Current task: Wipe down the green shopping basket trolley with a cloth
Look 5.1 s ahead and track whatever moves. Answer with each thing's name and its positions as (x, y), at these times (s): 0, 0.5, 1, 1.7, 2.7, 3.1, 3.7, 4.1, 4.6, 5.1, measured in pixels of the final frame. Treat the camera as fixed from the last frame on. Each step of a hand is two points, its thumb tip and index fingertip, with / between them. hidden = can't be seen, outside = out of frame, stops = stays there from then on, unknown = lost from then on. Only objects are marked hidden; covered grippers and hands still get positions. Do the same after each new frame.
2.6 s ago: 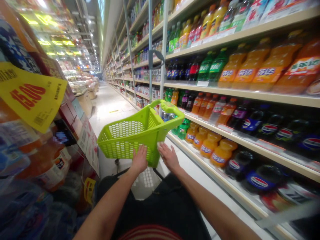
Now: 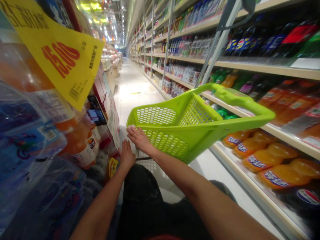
green shopping basket trolley: (179, 127) (179, 127) (176, 125) (173, 121) (171, 124) (171, 126) (172, 127) (171, 127) (170, 130) (170, 130)
small white cloth: (131, 129) (138, 135) (149, 137) (157, 129) (179, 139) (191, 129) (212, 123) (232, 105) (195, 120) (215, 116)
left hand: (158, 150)/(155, 137) (158, 149)/(156, 137) (166, 149)/(166, 136) (179, 147)/(180, 132) (200, 146)/(201, 130) (211, 145)/(211, 127) (217, 144)/(218, 125) (213, 137)/(210, 118) (208, 139)/(205, 121) (190, 142)/(186, 125)
right hand: (159, 136)/(155, 134) (166, 140)/(161, 138) (176, 143)/(172, 140) (191, 141)/(184, 136) (217, 144)/(207, 140) (230, 138)/(221, 133) (249, 133)/(241, 125) (268, 112)/(263, 104) (233, 119)/(227, 114) (253, 116)/(249, 109)

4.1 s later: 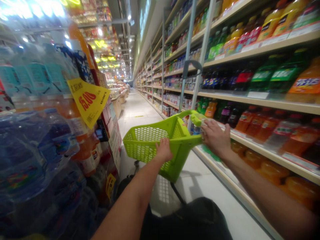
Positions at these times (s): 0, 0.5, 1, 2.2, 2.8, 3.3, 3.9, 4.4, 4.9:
small white cloth: (204, 125) (180, 136) (195, 133) (181, 137) (170, 142) (171, 139) (176, 145) (171, 145) (161, 146)
left hand: (196, 150)/(193, 135) (192, 152)/(190, 137) (179, 155)/(176, 140) (173, 156)/(173, 142) (180, 151)/(177, 139) (197, 146)/(198, 136) (198, 143)/(201, 138) (193, 143)/(197, 139) (183, 144)/(187, 140)
right hand: (226, 129)/(224, 124) (206, 135)/(203, 131) (219, 133)/(217, 128) (210, 138)/(206, 133) (195, 145)/(192, 136) (198, 141)/(195, 137) (205, 141)/(202, 139) (203, 142)/(200, 140) (198, 144)/(196, 140)

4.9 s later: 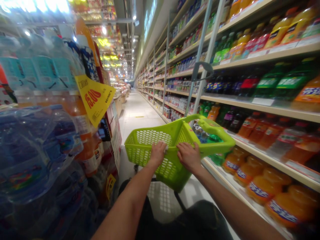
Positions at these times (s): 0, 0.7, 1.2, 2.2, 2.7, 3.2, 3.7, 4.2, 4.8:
green shopping basket trolley: (171, 146) (175, 142) (177, 141) (183, 145) (185, 149) (184, 148) (181, 147) stops
small white cloth: (165, 147) (154, 145) (151, 143) (144, 147) (141, 151) (143, 150) (143, 150) (143, 150) (148, 150)
left hand: (187, 146)/(191, 142) (174, 144)/(179, 140) (172, 143)/(177, 138) (167, 146)/(171, 142) (167, 149)/(170, 144) (168, 151)/(169, 143) (166, 150)/(171, 144) (166, 149)/(169, 143) (170, 148)/(174, 141)
right hand: (204, 146)/(201, 142) (205, 143)/(202, 139) (207, 143)/(203, 138) (218, 144)/(216, 140) (225, 150)/(223, 143) (224, 152)/(221, 144) (220, 152)/(219, 144) (218, 151)/(217, 143) (218, 151)/(215, 143)

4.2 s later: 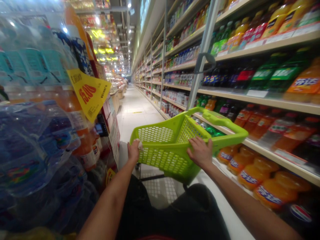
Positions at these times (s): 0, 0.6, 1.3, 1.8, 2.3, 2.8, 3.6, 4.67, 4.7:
small white cloth: (141, 145) (146, 145) (156, 146) (158, 146) (161, 146) (151, 144) (172, 141) (176, 131) (180, 132)
left hand: (163, 143)/(167, 137) (167, 142)/(171, 136) (178, 144)/(183, 137) (179, 143)/(184, 136) (182, 145)/(183, 135) (177, 153)/(174, 139) (172, 152)/(173, 139) (181, 154)/(183, 140) (181, 154)/(182, 140)
right hand: (213, 143)/(213, 135) (213, 143)/(210, 135) (212, 143)/(211, 135) (208, 145)/(206, 137) (195, 144)/(191, 136) (178, 144)/(174, 139) (199, 141)/(194, 136) (205, 135)/(201, 129) (206, 134)/(204, 129)

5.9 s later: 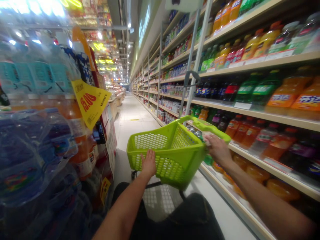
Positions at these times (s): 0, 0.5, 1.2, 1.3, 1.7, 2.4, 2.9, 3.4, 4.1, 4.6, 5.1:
small white cloth: (206, 138) (213, 136) (206, 138) (205, 139) (206, 139) (197, 140) (197, 140) (181, 140) (182, 141) (172, 141) (179, 143)
left hand: (178, 161)/(179, 147) (178, 162)/(179, 147) (179, 163)/(180, 147) (179, 163)/(180, 148) (179, 163)/(180, 148) (177, 161)/(176, 147) (172, 159)/(172, 147) (170, 159)/(170, 146) (169, 160)/(168, 147) (168, 160)/(167, 147) (166, 159)/(164, 147)
right hand: (232, 139)/(228, 133) (235, 137)/(231, 132) (227, 138)/(227, 132) (223, 140)/(226, 133) (228, 140)/(225, 134) (220, 141)/(217, 135) (222, 142)/(218, 135) (208, 144)/(204, 138) (209, 145)/(204, 138) (201, 146)/(196, 140) (208, 146)/(202, 139)

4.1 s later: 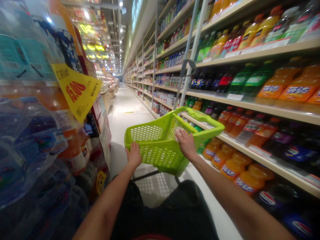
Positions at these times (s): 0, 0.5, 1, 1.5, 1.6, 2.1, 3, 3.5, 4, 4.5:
small white cloth: (178, 133) (167, 134) (174, 136) (174, 136) (184, 134) (169, 137) (171, 135) (168, 134) (160, 137) (160, 138)
right hand: (203, 136)/(198, 130) (196, 138)/(191, 132) (203, 138)/(197, 131) (203, 138)/(197, 132) (209, 137)/(204, 130) (198, 139)/(193, 133) (201, 139)/(195, 133) (197, 137)/(192, 131) (186, 140)/(181, 134) (187, 141)/(183, 135)

